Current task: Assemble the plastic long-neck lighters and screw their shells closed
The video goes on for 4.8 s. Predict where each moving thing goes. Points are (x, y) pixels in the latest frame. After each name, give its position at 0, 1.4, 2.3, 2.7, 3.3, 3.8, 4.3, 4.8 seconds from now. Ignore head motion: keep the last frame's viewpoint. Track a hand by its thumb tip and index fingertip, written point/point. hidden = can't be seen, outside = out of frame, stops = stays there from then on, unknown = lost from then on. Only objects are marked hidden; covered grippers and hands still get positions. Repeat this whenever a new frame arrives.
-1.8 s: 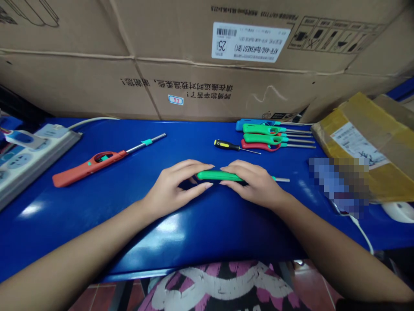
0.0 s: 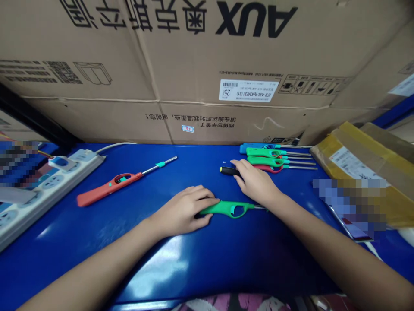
green long-neck lighter: (226, 208) (226, 213) (237, 210) stops
black and yellow screwdriver: (233, 172) (251, 170) (254, 175) (246, 179) (247, 180) (246, 182) stops
tiny metal screw: hidden (225, 163) (217, 181) (211, 189) (212, 193) (213, 195) stops
left hand: (211, 214)/(223, 204) (213, 215)/(216, 202) (213, 193)/(213, 184) (211, 188)/(211, 185) (211, 194)/(216, 183) (213, 198)/(217, 181) stops
right hand: (237, 177)/(231, 165) (248, 172)/(246, 167) (266, 163)/(259, 169) (258, 167)/(249, 173) (260, 168)/(251, 173) (258, 170)/(249, 175) (256, 171)/(251, 177) (255, 173)/(250, 178)

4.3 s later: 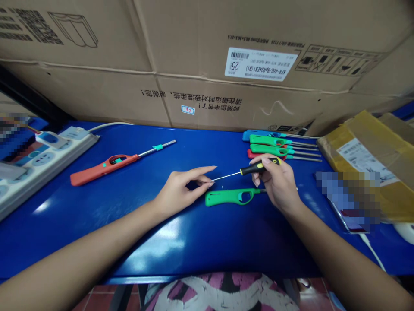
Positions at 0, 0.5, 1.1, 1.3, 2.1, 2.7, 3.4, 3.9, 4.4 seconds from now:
left hand: (211, 185)/(217, 168) (211, 185)/(217, 168) (209, 186)/(217, 170) (210, 185)/(217, 169) (209, 184)/(217, 169) (207, 184)/(218, 168) (209, 188)/(222, 175) (210, 181)/(213, 165) (213, 182)/(215, 166)
right hand: (260, 158)/(253, 164) (258, 160)/(252, 165) (256, 162)/(252, 167) (257, 162)/(251, 168) (257, 163)/(251, 167) (258, 163)/(251, 168) (254, 170)/(250, 173) (269, 158)/(262, 164) (270, 158)/(262, 165)

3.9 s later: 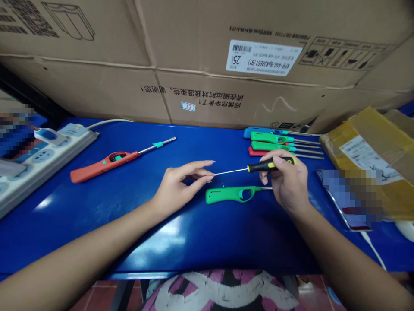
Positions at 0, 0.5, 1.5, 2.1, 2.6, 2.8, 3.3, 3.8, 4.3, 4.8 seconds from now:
green long-neck lighter: (235, 194) (235, 194) (234, 194) (236, 196) (235, 198) (236, 198) (230, 198) (236, 197) (227, 200) (234, 197)
black and yellow screwdriver: (255, 168) (255, 167) (254, 173) (246, 186) (241, 188) (239, 188) (225, 190) (225, 183) (236, 187) (227, 179)
tiny metal screw: (213, 175) (214, 177) (210, 193) (214, 200) (213, 200) (213, 200) hidden hidden hidden hidden
left hand: (211, 178)/(214, 162) (214, 179)/(215, 163) (215, 210)/(220, 188) (222, 212)/(224, 192) (222, 212)/(224, 192) (222, 212)/(223, 192) (221, 211)/(222, 192) (221, 211)/(221, 192) (222, 210)/(220, 195) (222, 210)/(222, 193)
right hand: (271, 155)/(263, 161) (272, 155)/(264, 162) (267, 152)/(258, 163) (248, 173)/(248, 180) (241, 178)/(242, 181) (236, 180)/(239, 180) (233, 199)/(212, 167) (231, 184)/(211, 159) (222, 189)/(215, 172) (228, 189)/(213, 158)

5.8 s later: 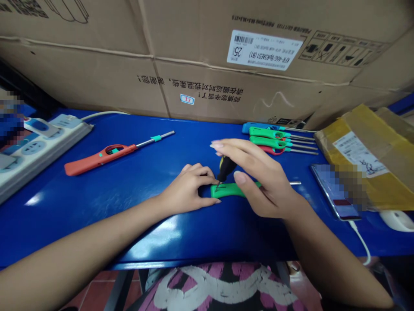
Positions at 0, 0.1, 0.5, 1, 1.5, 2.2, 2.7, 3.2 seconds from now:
green long-neck lighter: (234, 190) (234, 190) (232, 191) (234, 189) (232, 188) (229, 190) (223, 192) (223, 191)
black and yellow screwdriver: (226, 168) (224, 171) (227, 174) (230, 176) (224, 174) (229, 174) (227, 181) (230, 175)
right hand: (230, 178)/(213, 156) (228, 178)/(213, 159) (227, 181)/(218, 160) (232, 179)/(219, 155) (229, 179)/(210, 161) (226, 183)/(209, 156) (225, 191)/(209, 166) (224, 185)/(218, 165)

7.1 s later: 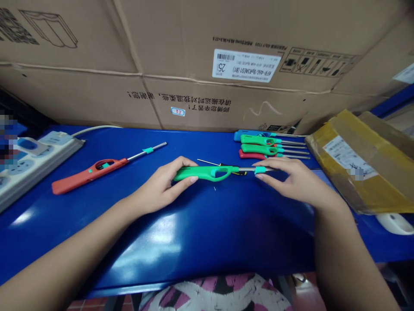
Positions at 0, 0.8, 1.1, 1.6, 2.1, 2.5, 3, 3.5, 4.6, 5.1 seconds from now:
green long-neck lighter: (210, 174) (214, 189) (214, 192) (215, 180) (259, 142) stops
orange long-neck lighter body: (92, 174) (92, 174) (92, 174) (92, 174) (102, 167) (108, 175) (142, 200) (135, 216) (211, 210) (210, 196)
orange lighter shell half: hidden hidden hidden hidden hidden hidden hidden hidden (208, 184) (195, 177)
teal lighter trigger: hidden hidden hidden hidden hidden hidden hidden hidden (224, 205) (218, 194)
lighter gas tank and metal neck assembly: hidden hidden hidden hidden hidden hidden hidden hidden (221, 213) (225, 195)
left hand: (197, 180)/(198, 172) (207, 195)/(207, 194) (208, 198)/(207, 199) (201, 194)/(204, 169) (109, 169)/(102, 167) (119, 173)/(113, 171) (141, 204)/(148, 199) (127, 219)/(143, 212) (207, 191)/(212, 179) (202, 199)/(200, 184)
right hand: (256, 176)/(251, 167) (232, 195)/(230, 191) (231, 199)/(234, 203) (238, 182)/(231, 177) (274, 149)/(276, 146) (273, 145)/(272, 140) (235, 173)/(233, 168) (217, 194)/(214, 191) (237, 216)/(235, 196) (234, 198)/(237, 199)

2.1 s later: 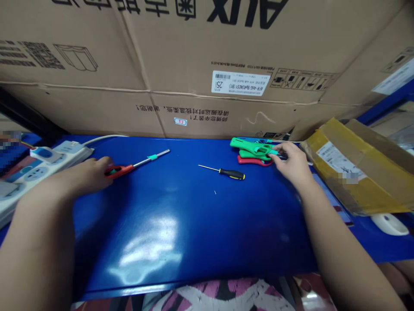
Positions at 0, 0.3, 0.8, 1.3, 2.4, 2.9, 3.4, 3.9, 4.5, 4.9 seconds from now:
orange long-neck lighter body: (111, 173) (117, 180) (148, 203) (143, 217) (212, 212) (211, 198) (214, 191) (213, 196) (212, 206) (212, 209)
orange lighter shell half: hidden hidden hidden hidden (209, 187) (197, 181) (197, 177) stops
teal lighter trigger: hidden hidden hidden hidden (225, 208) (219, 196) (223, 210) stops
lighter gas tank and metal neck assembly: hidden hidden hidden hidden (221, 216) (225, 198) (223, 192) (221, 187) stops
left hand: (117, 175)/(111, 173) (127, 178)/(120, 177) (146, 207)/(152, 203) (134, 222)/(148, 215) (208, 195)/(213, 183) (203, 201)/(202, 187) (197, 196)/(201, 186) (199, 206)/(194, 205) (201, 215)/(198, 209) (200, 204)/(204, 201)
right hand: (270, 154)/(271, 152) (269, 151)/(268, 147) (234, 178)/(232, 173) (218, 197)/(214, 194) (237, 218)/(235, 199) (233, 200)/(237, 202) (235, 185)/(241, 196) (238, 188)/(234, 188) (238, 187)/(233, 187) (239, 192)/(234, 189)

